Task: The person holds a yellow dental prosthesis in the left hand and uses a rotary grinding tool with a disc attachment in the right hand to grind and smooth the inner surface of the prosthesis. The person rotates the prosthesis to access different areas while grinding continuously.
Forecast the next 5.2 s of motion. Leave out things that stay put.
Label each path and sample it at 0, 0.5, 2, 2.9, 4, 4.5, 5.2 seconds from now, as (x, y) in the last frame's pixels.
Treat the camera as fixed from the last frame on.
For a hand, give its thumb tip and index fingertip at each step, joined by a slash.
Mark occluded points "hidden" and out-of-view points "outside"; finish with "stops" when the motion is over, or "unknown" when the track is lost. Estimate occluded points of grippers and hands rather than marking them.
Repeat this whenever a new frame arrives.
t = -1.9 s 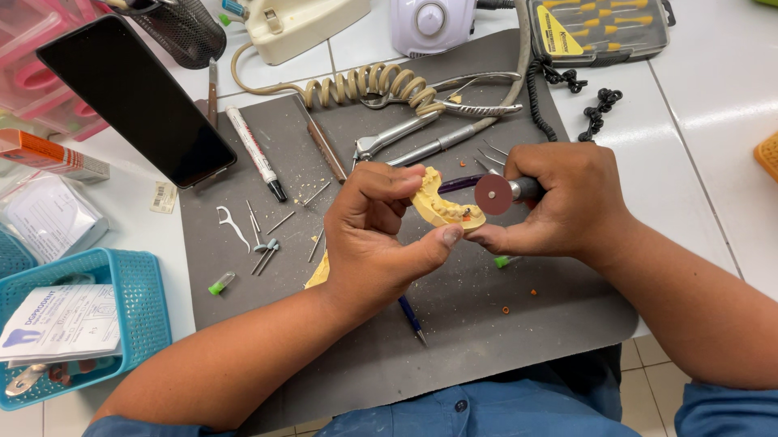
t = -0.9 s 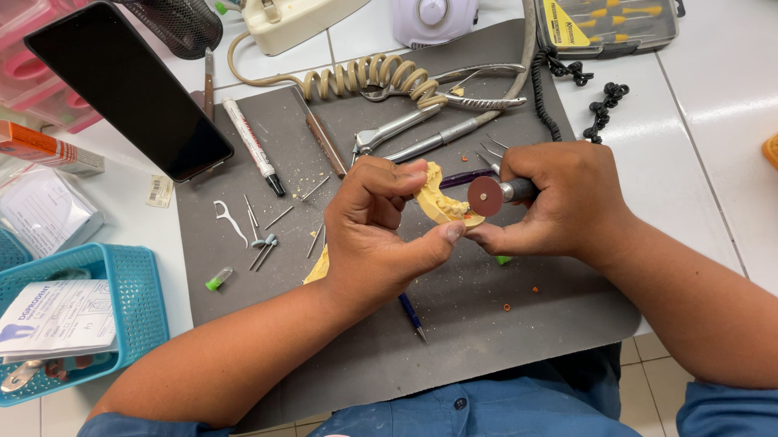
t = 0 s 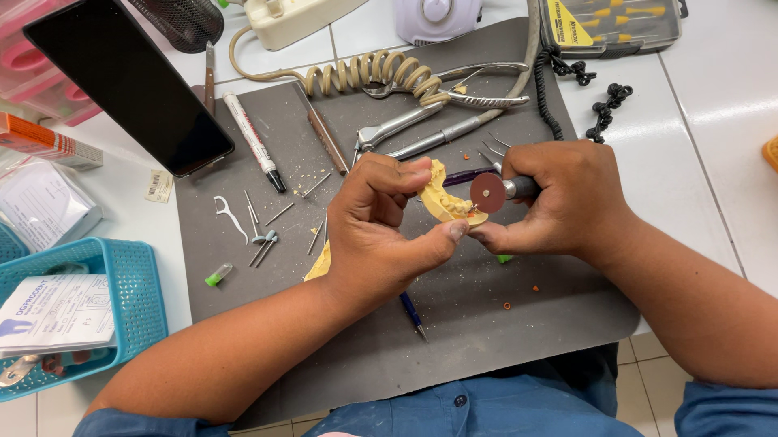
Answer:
rotary grinding tool with red disc: (513, 188) (513, 188) (520, 185) (521, 186) (524, 185) (528, 183) (531, 178)
left hand: (454, 228)/(423, 191) (455, 226)/(423, 190) (460, 224)/(431, 184) (458, 224)/(428, 185) (462, 224)/(433, 184) (467, 222)/(435, 185) (465, 216)/(433, 181)
right hand: (472, 229)/(520, 192) (470, 231)/(519, 192) (475, 226)/(524, 192) (476, 228)/(529, 196) (475, 229)/(531, 194) (476, 224)/(532, 190) (481, 220)/(535, 188)

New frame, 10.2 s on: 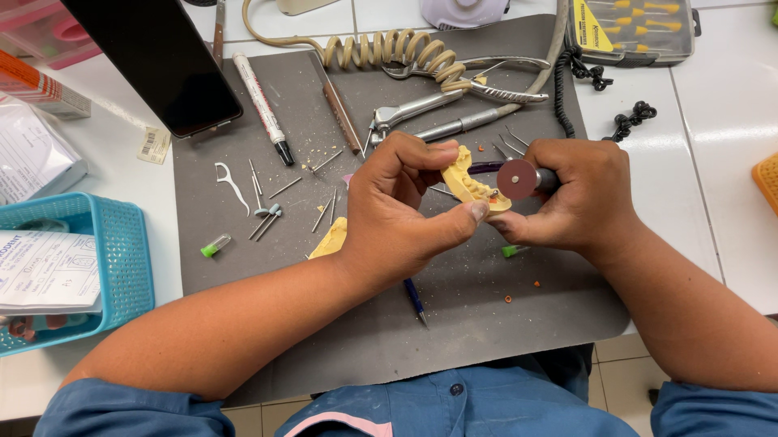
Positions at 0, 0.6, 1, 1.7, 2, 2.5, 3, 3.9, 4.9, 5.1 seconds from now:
yellow dental arch model: (468, 188) (468, 189) (468, 189) (488, 197) (489, 205) (491, 216) stops
rotary grinding tool with red disc: (539, 178) (536, 182) (536, 182) (551, 195) (550, 203) (542, 216) stops
left hand: (475, 209)/(451, 164) (476, 210)/(451, 170) (477, 209)/(452, 169) (472, 200)/(470, 156) (486, 248)/(476, 174) (486, 266)/(479, 193) stops
right hand: (484, 215)/(540, 187) (481, 219)/(536, 191) (481, 217)/(533, 190) (493, 237)/(548, 197) (491, 249)/(545, 206) (491, 261)/(542, 210) stops

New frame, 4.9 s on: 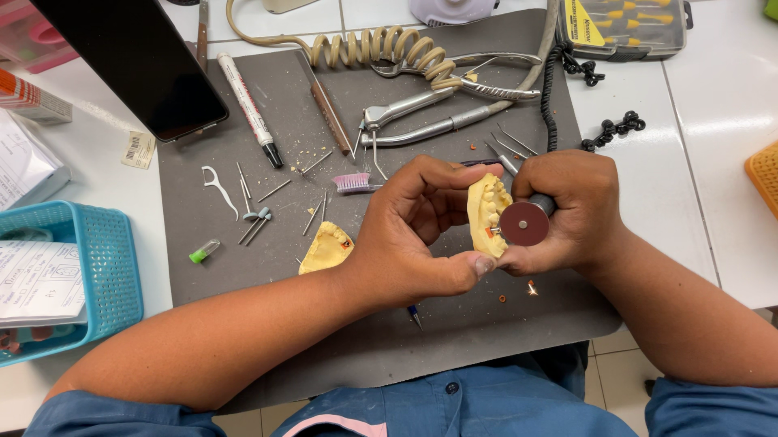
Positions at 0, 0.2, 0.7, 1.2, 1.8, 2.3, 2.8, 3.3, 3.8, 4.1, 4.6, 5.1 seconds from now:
yellow dental arch model: (487, 214) (488, 213) (485, 213) (484, 215) (482, 219) (483, 228) (489, 234) (490, 238) (485, 235) (485, 240) (466, 203) (445, 199)
rotary grinding tool with red disc: (536, 210) (535, 210) (533, 210) (534, 212) (544, 214) (549, 222) (556, 233) (561, 243) (556, 236) (555, 236) (536, 209) (536, 219)
left hand: (484, 263)/(475, 189) (483, 261)/(476, 189) (480, 263)/(473, 192) (479, 265)/(474, 191) (463, 246)/(473, 197) (462, 257)/(477, 207) (462, 271)/(482, 213) (457, 279)/(487, 214) (465, 284)/(470, 214) (470, 284)/(463, 218) (465, 249)/(449, 181) (466, 250)/(416, 179)
right hand: (486, 254)/(534, 207) (487, 254)/(534, 207) (486, 256)/(532, 205) (488, 259)/(532, 207) (484, 255)/(532, 213) (487, 265)/(536, 220) (482, 263)/(544, 218) (480, 254)/(548, 218) (482, 260)/(545, 222) (486, 268)/(546, 225) (472, 231)/(533, 202) (475, 251)/(526, 210)

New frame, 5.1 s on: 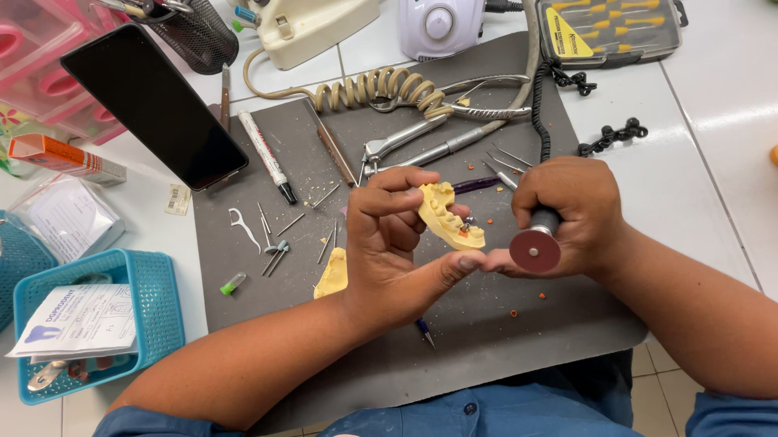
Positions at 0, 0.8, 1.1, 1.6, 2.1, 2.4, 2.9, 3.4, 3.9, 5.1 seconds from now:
yellow dental arch model: (445, 218) (458, 203) (452, 199) (453, 221) (452, 218) (450, 216) (452, 214) (451, 210) (453, 215) (451, 206)
rotary grinding tool with red disc: (542, 229) (566, 255) (560, 241) (536, 201) (527, 197) stops
left hand: (472, 265)/(415, 203) (461, 239)/(450, 170) (456, 235)/(439, 173) (463, 252)/(428, 202) (464, 247)/(430, 197) (461, 246)/(429, 193) (461, 242)/(435, 185) (460, 238)/(435, 177) (462, 241)/(436, 193) (462, 241)/(431, 184)
right hand: (484, 265)/(532, 221) (496, 236)/(488, 206) (490, 233)/(488, 195) (492, 257)/(537, 201) (484, 253)/(534, 202) (482, 251)/(532, 204) (481, 249)/(531, 203) (478, 244)/(529, 200) (481, 250)/(531, 203) (478, 242)/(531, 203)

